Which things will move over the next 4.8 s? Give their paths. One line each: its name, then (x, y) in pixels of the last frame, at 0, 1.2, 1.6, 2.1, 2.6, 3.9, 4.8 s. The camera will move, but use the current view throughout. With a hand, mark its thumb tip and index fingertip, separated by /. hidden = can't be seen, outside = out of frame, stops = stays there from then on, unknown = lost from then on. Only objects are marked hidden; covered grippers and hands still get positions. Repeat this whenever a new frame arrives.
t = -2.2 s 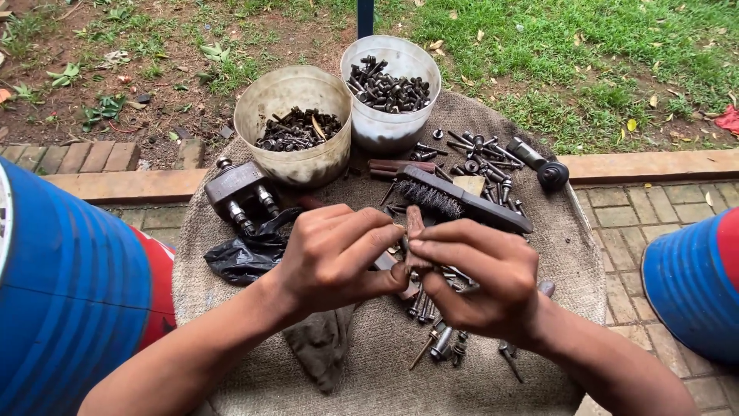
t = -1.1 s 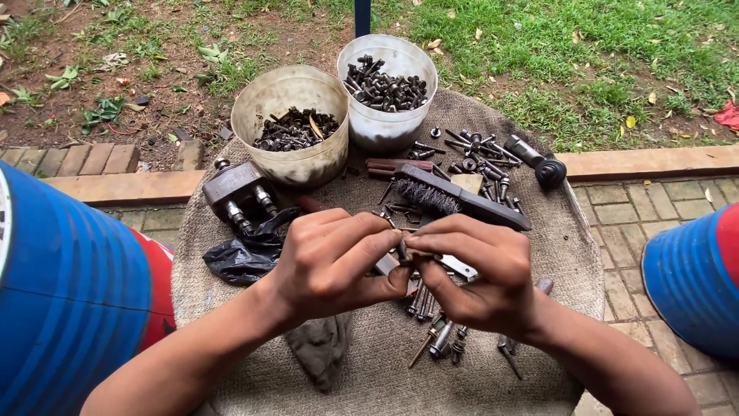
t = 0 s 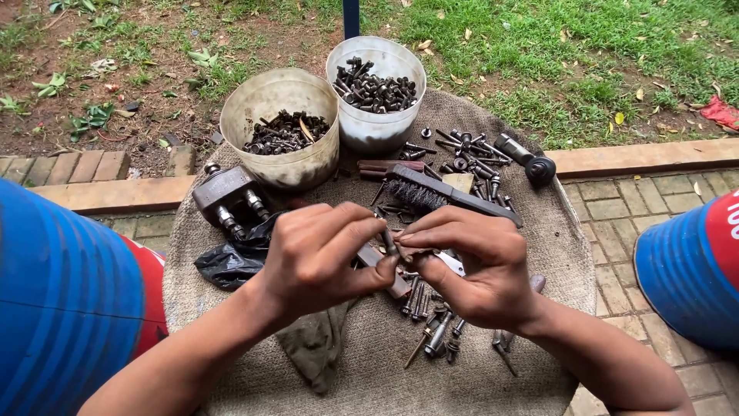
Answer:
dark metal bolt: (387, 237) (389, 246) (405, 274) (406, 263) (400, 255) (393, 251) (392, 252)
folded reddish-brown sandpaper: (416, 251) (402, 244) (396, 236) (418, 271) (411, 286) (403, 240) (401, 239)
left hand: (399, 252)/(382, 228) (401, 274)/(382, 237) (411, 297)/(402, 259) (405, 283)/(403, 244) (401, 274)/(397, 240) (401, 254)/(376, 256) (404, 258)/(383, 245)
right hand: (412, 258)/(402, 243) (421, 271)/(408, 263) (409, 257)/(400, 252) (418, 272)/(411, 270) (423, 265)/(414, 249) (400, 275)/(402, 263) (400, 271)/(402, 261)

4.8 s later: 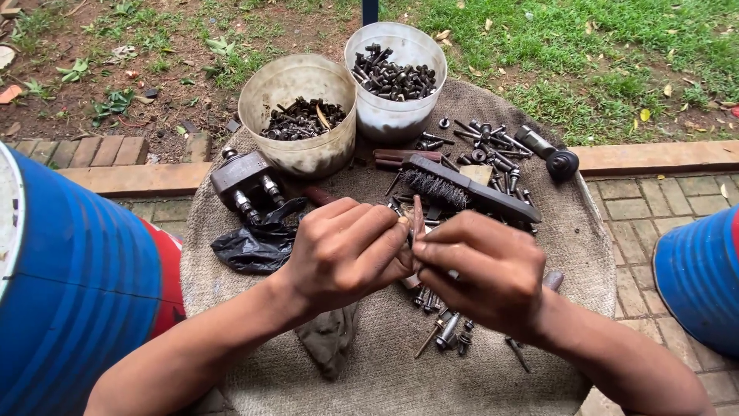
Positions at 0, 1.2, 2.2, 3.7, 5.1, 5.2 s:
dark metal bolt: (409, 240) (416, 225) (428, 238) (405, 234) stops
folded reddish-brown sandpaper: (418, 228) (425, 238) (448, 250) (424, 225) (421, 220) (424, 216)
left hand: (421, 247)/(399, 233) (416, 240)/(416, 202) (418, 257)/(426, 216) (420, 262)/(398, 221) (417, 258)/(393, 226) (415, 255)/(395, 228)
right hand: (416, 260)/(418, 250) (437, 244)/(430, 232) (446, 258)/(449, 242) (426, 263)/(416, 248) (427, 259)/(415, 241) (431, 250)/(421, 234)

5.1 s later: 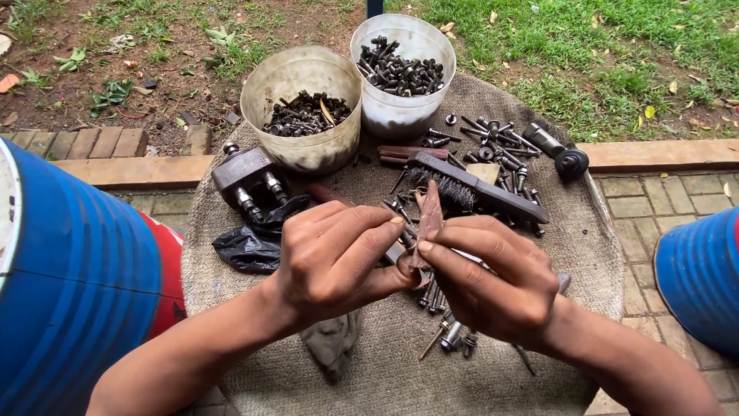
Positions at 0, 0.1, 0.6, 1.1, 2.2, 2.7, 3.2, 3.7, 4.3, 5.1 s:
dark metal bolt: (408, 239) (409, 242) (410, 240) (416, 245) (415, 223) (418, 230) (410, 231) (414, 230) (415, 236) (414, 236)
left hand: (425, 263)/(399, 229) (422, 260)/(401, 232) (426, 260)/(399, 228) (424, 270)/(406, 233) (424, 229)/(414, 206) (436, 252)/(411, 215) (432, 247)/(400, 220) (430, 251)/(406, 218) (431, 260)/(405, 224) (432, 252)/(405, 226)
right hand: (434, 264)/(422, 245) (438, 255)/(428, 237) (433, 267)/(424, 253) (445, 237)/(439, 227) (444, 231)/(431, 217) (441, 240)/(430, 225) (430, 264)/(423, 243) (436, 246)/(429, 226) (444, 257)/(429, 233) (441, 262)/(428, 241)

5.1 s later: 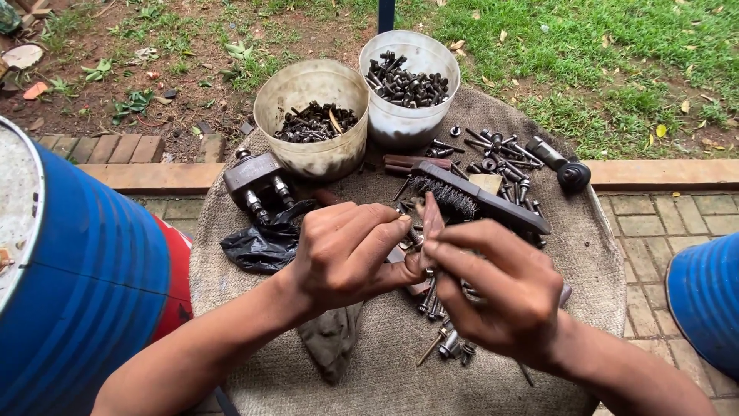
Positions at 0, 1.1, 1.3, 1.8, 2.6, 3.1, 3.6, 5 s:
dark metal bolt: (415, 238) (415, 235) (414, 233) (415, 234) (419, 238) (431, 243) (430, 244) (416, 234)
left hand: (432, 254)/(406, 228) (430, 254)/(407, 227) (430, 255)/(410, 222) (429, 260)/(406, 225) (426, 267)/(409, 226) (423, 258)/(424, 224) (422, 248)/(427, 225) (433, 249)/(413, 222)
right hand: (440, 263)/(428, 243) (438, 261)/(426, 241) (437, 267)/(427, 245) (439, 255)/(428, 236) (443, 241)/(432, 228) (444, 262)/(426, 242) (426, 266)/(430, 249) (430, 251)/(425, 230)

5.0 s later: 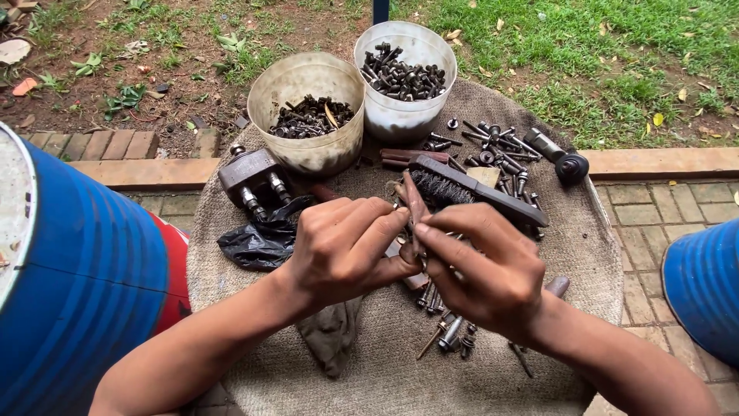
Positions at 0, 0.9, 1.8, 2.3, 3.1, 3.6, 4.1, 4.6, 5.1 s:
dark metal bolt: (409, 230) (405, 229) (407, 228) (404, 224) (405, 228) (403, 225) (395, 250) (409, 257) (408, 260)
folded reddish-brown sandpaper: (416, 213) (411, 218) (415, 212) (411, 214) (408, 216) (424, 228) (424, 242) (427, 257) (438, 283)
left hand: (426, 244)/(406, 218) (420, 250)/(402, 222) (421, 239)/(401, 222) (419, 236)/(395, 222) (416, 233)/(397, 225) (411, 243)/(398, 212) (418, 252)/(409, 221) (406, 263)/(403, 248) (404, 270)/(397, 258)
right hand: (424, 247)/(418, 226) (426, 268)/(417, 245) (425, 249)/(420, 228) (421, 264)/(416, 238) (426, 263)/(417, 233) (435, 241)/(430, 225) (424, 251)/(419, 240) (413, 271)/(427, 252) (414, 278)/(429, 252)

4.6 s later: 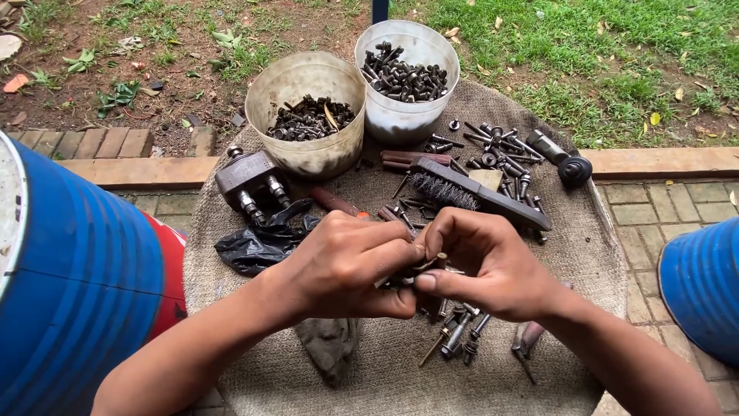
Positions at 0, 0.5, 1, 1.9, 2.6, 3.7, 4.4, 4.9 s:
dark metal bolt: (416, 267) (414, 270) (420, 256) (415, 281) (416, 281) (420, 281) (419, 247) (418, 249)
folded reddish-brown sandpaper: (434, 267) (445, 294) (438, 257) (438, 274) (440, 272) (441, 272) (432, 247) (437, 246)
left hand: (412, 273)/(409, 258) (410, 280)/(402, 268) (412, 264)/(418, 240) (415, 285)/(405, 271) (416, 286)/(414, 267) (417, 292)/(421, 263) (421, 257)/(425, 224) (419, 254)/(424, 236)
right hand: (420, 281)/(434, 262) (420, 288)/(435, 260) (428, 273)/(435, 260) (428, 292)/(435, 275) (430, 293)/(436, 270) (432, 289)/(437, 269) (423, 259)/(425, 265) (429, 257)/(424, 261)

